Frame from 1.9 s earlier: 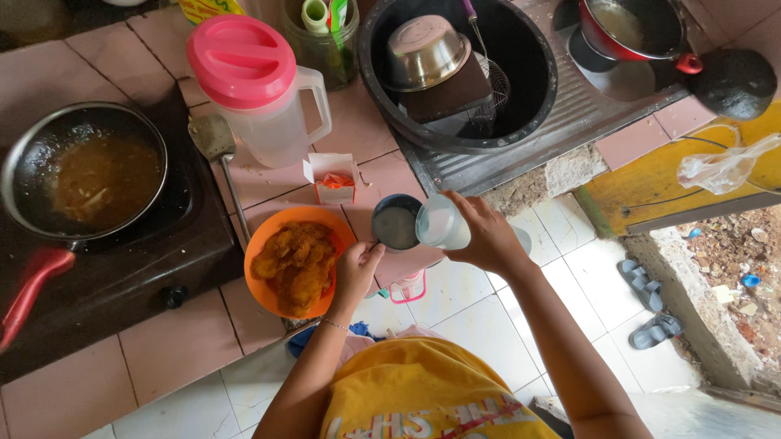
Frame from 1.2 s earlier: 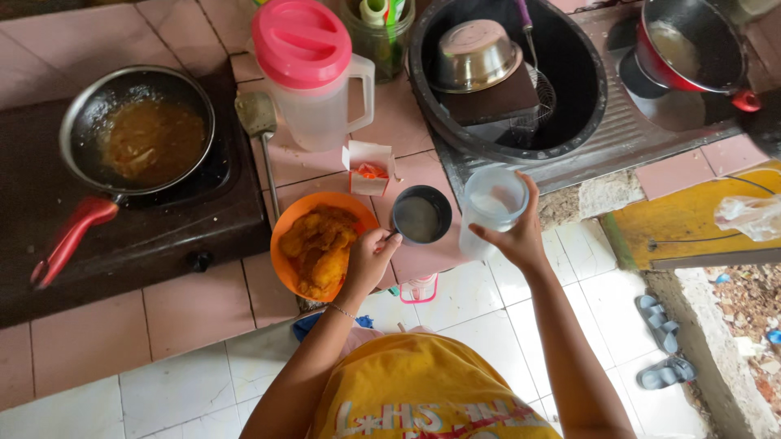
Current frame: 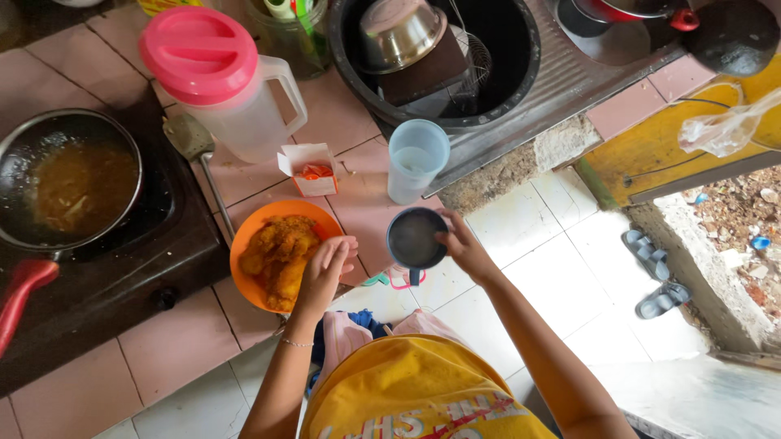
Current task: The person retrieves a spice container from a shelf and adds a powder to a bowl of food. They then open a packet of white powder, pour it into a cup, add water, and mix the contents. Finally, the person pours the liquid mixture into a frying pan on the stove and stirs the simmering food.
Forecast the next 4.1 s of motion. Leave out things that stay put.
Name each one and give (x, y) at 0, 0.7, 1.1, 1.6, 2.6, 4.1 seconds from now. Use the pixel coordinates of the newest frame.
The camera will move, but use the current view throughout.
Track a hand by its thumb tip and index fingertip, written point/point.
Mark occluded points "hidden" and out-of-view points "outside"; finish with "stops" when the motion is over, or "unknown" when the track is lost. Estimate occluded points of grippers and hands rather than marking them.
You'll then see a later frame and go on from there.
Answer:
dark blue mug: (417, 239) (465, 261) (458, 277) (428, 294) (255, 302) (237, 288)
left hand: (343, 245)/(353, 241) (403, 266)/(408, 262) (422, 275)/(418, 268) (409, 300)/(394, 280) (208, 325)/(197, 317) (187, 377)/(202, 366)
right hand: (439, 230)/(434, 210) (480, 242)/(466, 233) (475, 252)/(459, 243) (434, 267)/(416, 259) (293, 302)/(301, 319) (273, 279)/(293, 296)

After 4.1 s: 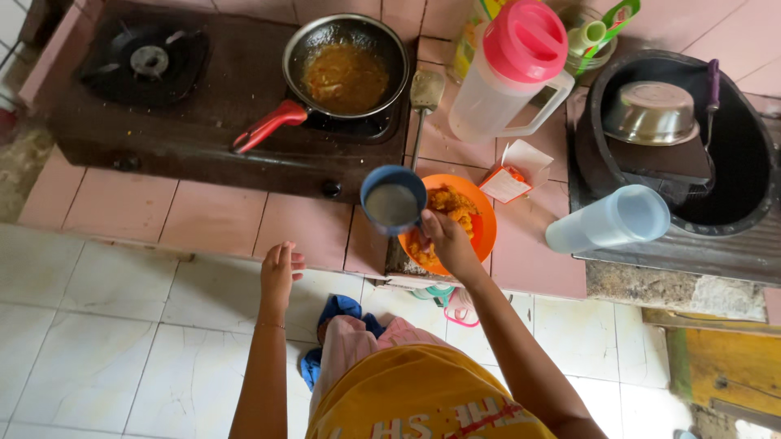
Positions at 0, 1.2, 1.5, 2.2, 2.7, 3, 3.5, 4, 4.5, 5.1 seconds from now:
dark blue mug: (393, 200) (441, 164) (433, 145) (465, 72) (453, 39) (447, 35) (450, 17) (436, 14) (443, 50) (507, 241)
left hand: (286, 244)/(295, 246) (312, 142)/(304, 132) (314, 114)/(309, 101) (343, 120)/(338, 113) (340, 117)/(334, 113) (337, 108)/(331, 105) (335, 107)/(331, 105) (333, 107)/(330, 106) (337, 89)/(333, 82) (466, 214)/(465, 209)
right hand: (424, 211)/(422, 235) (470, 189)/(461, 208) (458, 173)/(446, 191) (480, 107)/(473, 120) (461, 67)/(473, 74) (453, 68)/(466, 73) (452, 54)/(466, 60) (443, 68)/(452, 64) (463, 80)/(455, 99) (522, 291)/(493, 290)

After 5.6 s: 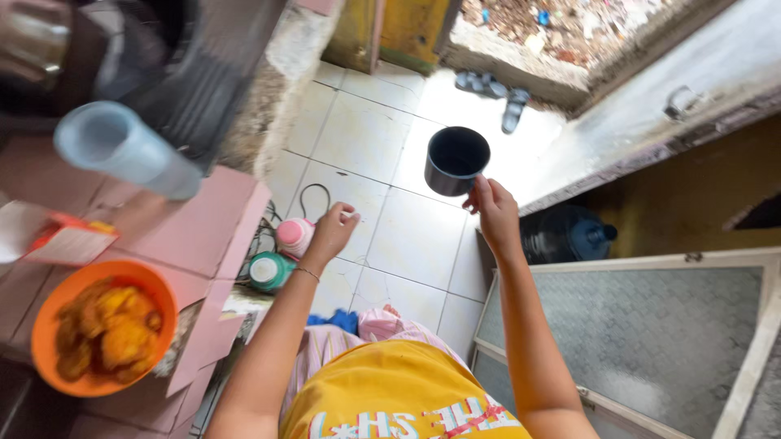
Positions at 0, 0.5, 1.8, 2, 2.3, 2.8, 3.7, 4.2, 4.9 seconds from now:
dark blue mug: (456, 160) (415, 53) outside outside hidden hidden hidden hidden hidden
left hand: (357, 216)/(349, 211) (338, 102)/(330, 96) outside/(275, 3) (294, 8)/(286, 16) (289, 140)/(289, 140) (246, 284)/(243, 290) outside (21, 315)/(51, 314) (30, 313)/(56, 318)
right hand: (479, 175)/(467, 197) (440, 70)/(434, 91) outside outside outside (178, 199)/(175, 204) (69, 174)/(59, 161) (80, 190)/(44, 184) (50, 185)/(23, 186)

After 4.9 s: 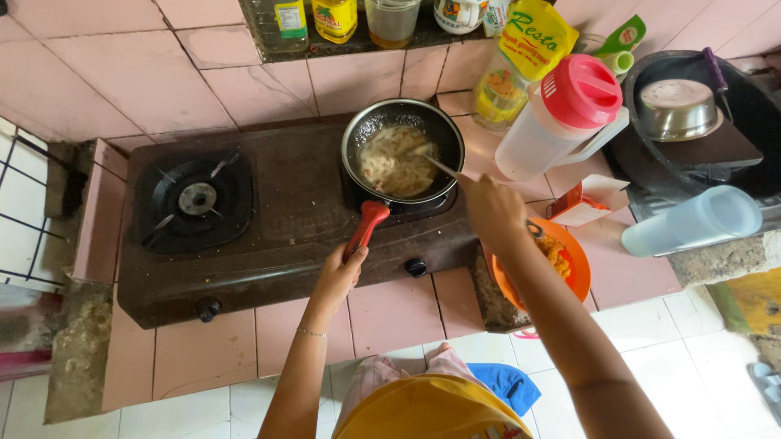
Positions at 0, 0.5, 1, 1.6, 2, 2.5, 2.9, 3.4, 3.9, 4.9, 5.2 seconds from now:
metal spatula: (455, 174) (440, 185) (440, 199) (455, 195) (445, 186) (444, 178) (458, 175) (427, 172) (426, 192) (452, 173) (447, 190)
frying pan with red handle: (403, 152) (398, 157) (395, 152) (387, 151) (387, 149) (386, 151) (385, 150) stops
right hand: (478, 195)/(461, 175) (458, 200)/(436, 177) (472, 216)/(450, 192) (478, 205)/(459, 190) (473, 202)/(450, 184) (463, 198)/(446, 184) (474, 187)/(465, 183) (450, 188)/(435, 172) (452, 210)/(437, 191) (467, 186)/(462, 183) (477, 201)/(456, 186)

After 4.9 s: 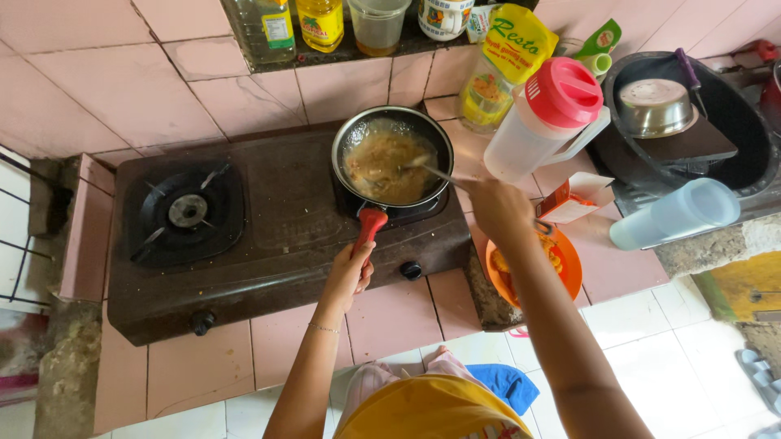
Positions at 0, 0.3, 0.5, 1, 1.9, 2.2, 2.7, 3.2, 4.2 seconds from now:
metal spatula: (455, 182) (451, 198) (437, 183) (435, 197) (432, 187) (436, 191) (451, 186) (451, 176) (438, 168)
right hand: (470, 194)/(464, 190) (480, 208)/(458, 194) (457, 199)/(438, 182) (458, 212)/(453, 205) (455, 190)/(445, 184) (464, 201)/(446, 188) (469, 197)/(458, 189) (467, 185)/(453, 178) (453, 195)/(445, 164)

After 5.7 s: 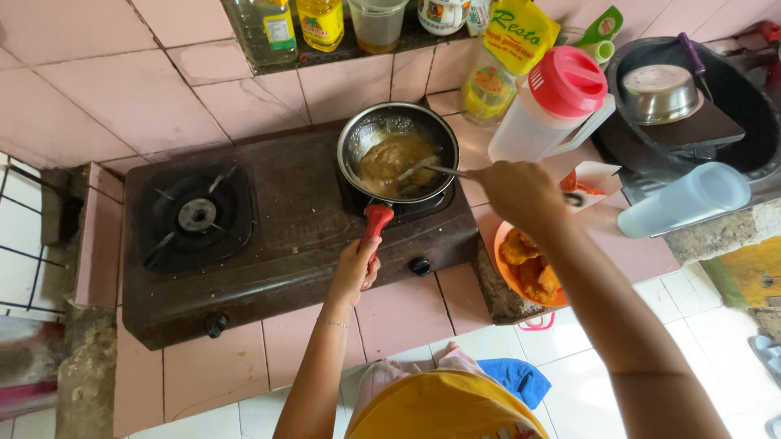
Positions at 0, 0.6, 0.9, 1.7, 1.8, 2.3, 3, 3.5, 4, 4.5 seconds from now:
metal spatula: (466, 174) (436, 195) (434, 201) (446, 174) (479, 186) (459, 201) (449, 177) (460, 191) (456, 172) (461, 167)
left hand: (375, 237)/(373, 253) (377, 237)/(375, 251) (378, 238)/(373, 253) (376, 236)/(372, 252) (375, 237)/(370, 252) (376, 236)/(371, 252) (375, 237)/(370, 254) (374, 235)/(372, 252) (379, 236)/(377, 237) (383, 239)/(375, 232)
right hand: (477, 181)/(494, 188) (470, 210)/(443, 192) (468, 220)/(446, 197) (474, 193)/(463, 185) (503, 202)/(481, 188) (481, 213)/(464, 198) (470, 198)/(449, 181) (483, 202)/(465, 195) (476, 192)/(475, 193) (480, 175)/(471, 172)

